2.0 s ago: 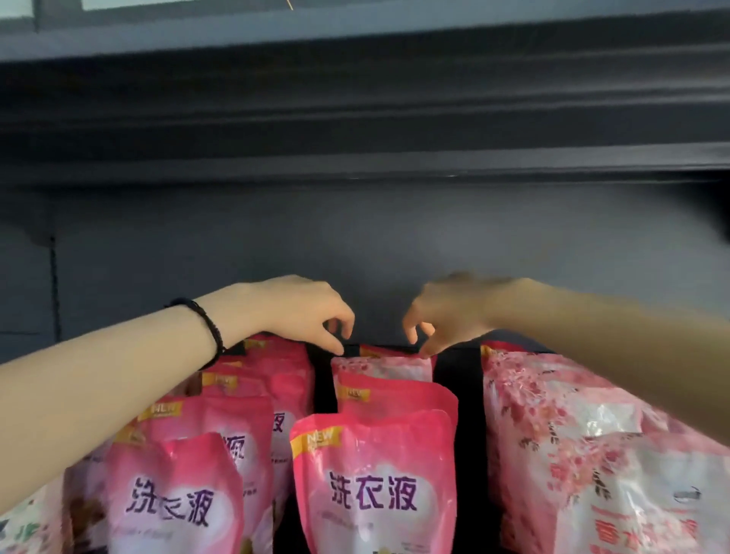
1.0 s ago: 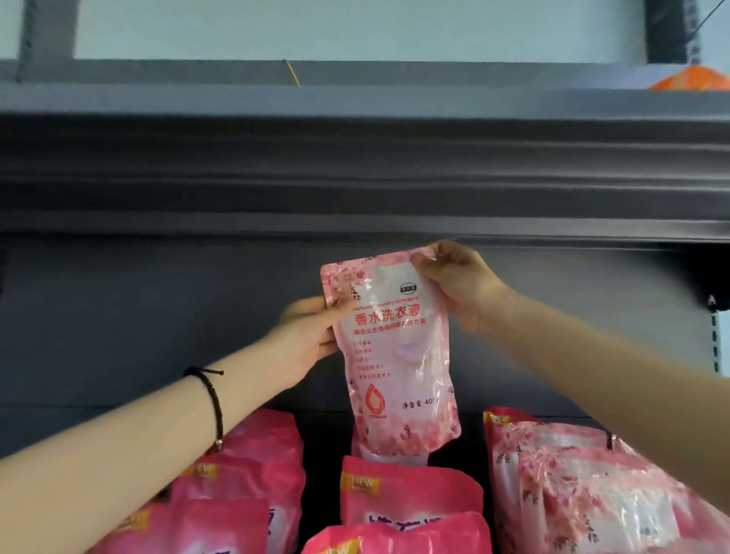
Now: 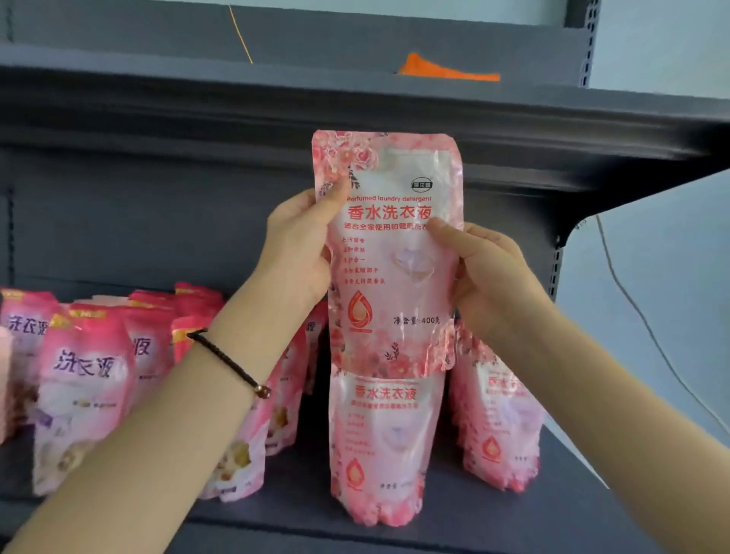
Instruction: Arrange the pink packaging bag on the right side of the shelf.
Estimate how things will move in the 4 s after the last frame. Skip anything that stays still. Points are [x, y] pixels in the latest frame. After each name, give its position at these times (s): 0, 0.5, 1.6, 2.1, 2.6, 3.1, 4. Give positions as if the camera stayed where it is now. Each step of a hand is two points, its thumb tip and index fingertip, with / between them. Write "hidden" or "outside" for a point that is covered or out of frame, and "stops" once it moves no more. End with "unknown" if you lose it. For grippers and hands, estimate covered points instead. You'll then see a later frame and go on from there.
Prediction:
pale pink floral detergent pouch: [390, 256] [574, 373] [590, 449] [590, 446] [291, 415] stops
hot pink baby detergent pouch: hidden [369, 324] [369, 324] [369, 324] [369, 324] [369, 324] [399, 298]
left hand: [353, 183]/[360, 190] [500, 289]/[486, 307] [539, 516]/[505, 426] [530, 508]/[507, 424] [550, 468]/[530, 439] [376, 284]/[381, 272] [384, 299]/[384, 303]
right hand: [427, 223]/[419, 231] [565, 330]/[561, 341] [547, 526]/[567, 443] [544, 518]/[566, 444] [543, 439]/[540, 413] [435, 300]/[421, 291] [404, 304]/[416, 308]

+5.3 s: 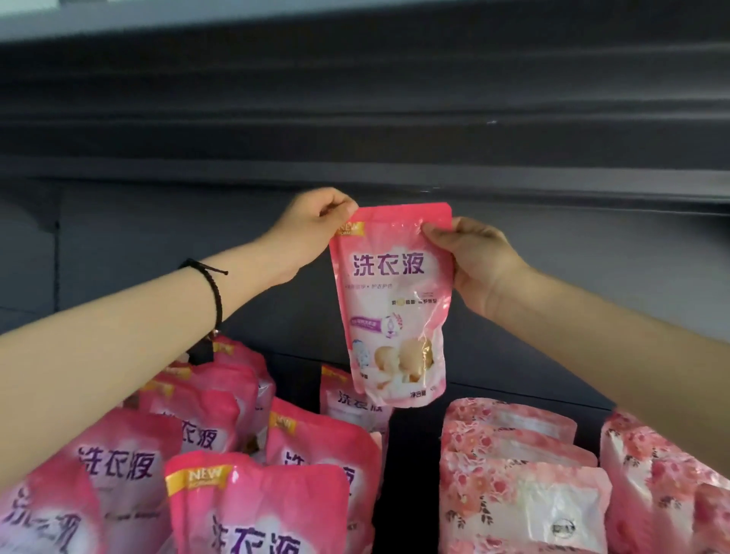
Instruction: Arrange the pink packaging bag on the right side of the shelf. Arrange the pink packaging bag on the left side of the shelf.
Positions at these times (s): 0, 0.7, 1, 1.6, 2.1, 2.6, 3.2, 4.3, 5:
hot pink baby detergent pouch: [394, 304] [243, 314] [126, 495] outside outside outside outside outside outside
left hand: [353, 204]/[362, 214] [241, 95]/[245, 131] [188, 189]/[180, 239] outside/[77, 527] outside outside outside [334, 359]/[337, 354] [347, 386]/[348, 383]
right hand: [418, 232]/[422, 234] [379, 132]/[386, 147] [337, 250]/[336, 275] [256, 465]/[240, 505] [301, 501]/outside outside/[354, 496] outside [372, 364]/[368, 361] [368, 388]/[366, 390]

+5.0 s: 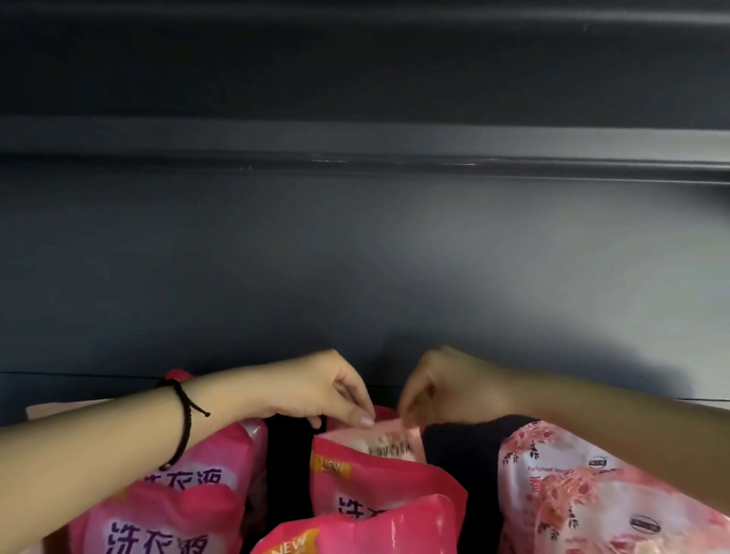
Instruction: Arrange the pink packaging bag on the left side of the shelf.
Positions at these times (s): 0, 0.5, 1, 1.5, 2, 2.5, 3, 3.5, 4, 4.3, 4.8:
small peach illustrated pouch: [376, 442] [361, 350] [271, 284] [3, 340] outside outside outside outside outside outside outside
left hand: [377, 424]/[378, 419] [341, 291]/[337, 292] [155, 262]/[175, 260] outside unknown
right hand: [401, 420]/[398, 421] [388, 336]/[383, 329] [273, 268]/[269, 265] outside outside outside outside outside outside outside outside

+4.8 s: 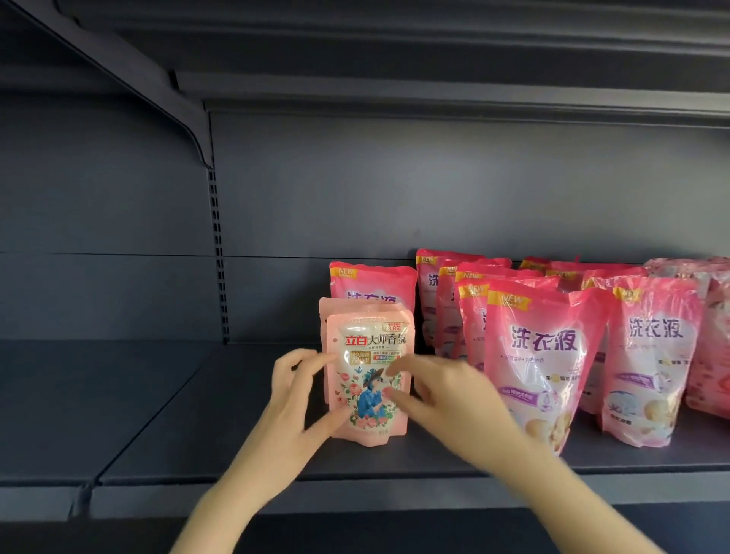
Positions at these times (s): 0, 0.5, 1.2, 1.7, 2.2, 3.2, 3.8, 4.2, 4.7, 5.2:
hot pink baby detergent pouch: [373, 284] [373, 284] [377, 262] [380, 168] [436, 199] [581, 378] [539, 352] [536, 373] [545, 377] [523, 367]
left hand: [352, 412]/[341, 358] [342, 253]/[346, 242] [353, 221]/[351, 227] [348, 112]/[354, 119] [398, 112]/[408, 126] [624, 488]/[553, 360] [559, 439]/[519, 341] [552, 464]/[516, 368] [560, 447]/[513, 367] [526, 421]/[509, 348]
right hand: [384, 393]/[383, 371] [415, 256]/[406, 243] [400, 215]/[402, 219] [412, 78]/[407, 87] [487, 112]/[460, 142] [611, 295]/[625, 332] [575, 283]/[581, 316] [574, 307]/[570, 334] [564, 412]/[593, 344] [531, 435]/[542, 350]

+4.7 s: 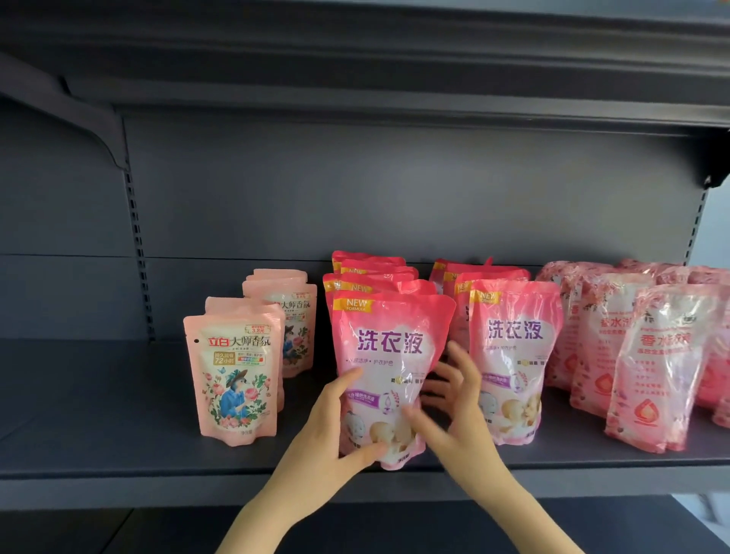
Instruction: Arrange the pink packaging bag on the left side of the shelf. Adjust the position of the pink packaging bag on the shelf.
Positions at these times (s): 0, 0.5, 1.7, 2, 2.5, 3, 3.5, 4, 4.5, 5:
hot pink baby detergent pouch: [388, 378] [384, 368] [461, 385] [490, 379] [484, 382] [480, 367] stops
hot pink baby detergent pouch: hidden hidden hidden hidden hidden hidden hidden hidden [481, 261] [460, 264]
left hand: [390, 446]/[357, 368] [379, 421]/[361, 349] [459, 349]/[447, 331] [509, 340]/[469, 305] [537, 451]/[525, 363] [521, 418]/[512, 344] [512, 381]/[514, 321] [481, 298]/[482, 294] [456, 246]/[457, 247] [466, 252]/[447, 260]
right hand: [399, 411]/[438, 346] [384, 434]/[402, 351] [524, 351]/[517, 363] [565, 345]/[559, 352] [561, 364]/[586, 336] [526, 424]/[534, 351] [538, 389]/[550, 341] [561, 315]/[554, 293] [514, 245]/[499, 249] [475, 259]/[477, 260]

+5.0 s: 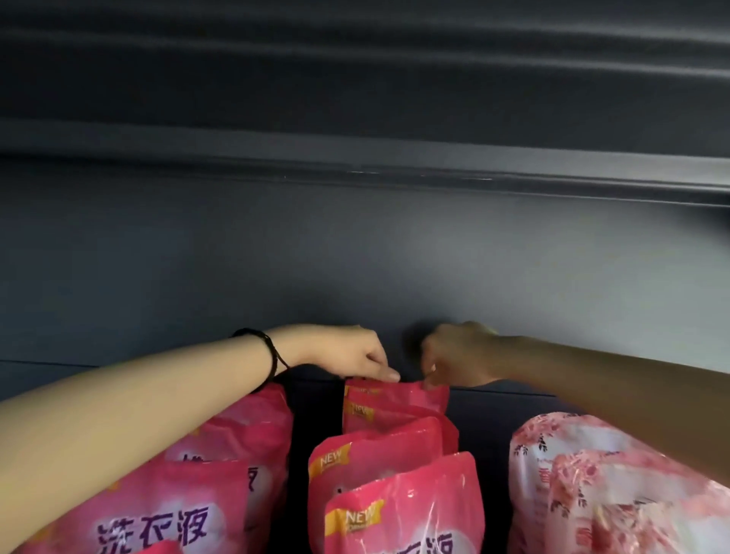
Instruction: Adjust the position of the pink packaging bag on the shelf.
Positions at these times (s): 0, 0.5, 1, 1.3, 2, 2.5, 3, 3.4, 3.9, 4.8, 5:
hot pink baby detergent pouch: [405, 514] [405, 514] [405, 514] [405, 514] [405, 514] [405, 514] [398, 533] [404, 512] stops
hot pink baby detergent pouch: [374, 455] [374, 455] [374, 455] [374, 455] [399, 438] [402, 455] [402, 455] [402, 455] [402, 455] hidden hidden
left hand: [400, 378]/[372, 386] [362, 382]/[361, 376] [375, 400]/[360, 395] [371, 402]/[365, 400] [378, 424]/[368, 425] [404, 485]/[384, 463] [356, 475]/[332, 478] [330, 447]/[340, 436] outside outside outside
right hand: [419, 385]/[427, 384] [413, 380]/[430, 380] [438, 413]/[438, 411] [433, 404]/[430, 401] [442, 432]/[445, 430] [459, 455]/[460, 443] [446, 487]/[461, 486] [450, 476]/[468, 480] outside outside outside

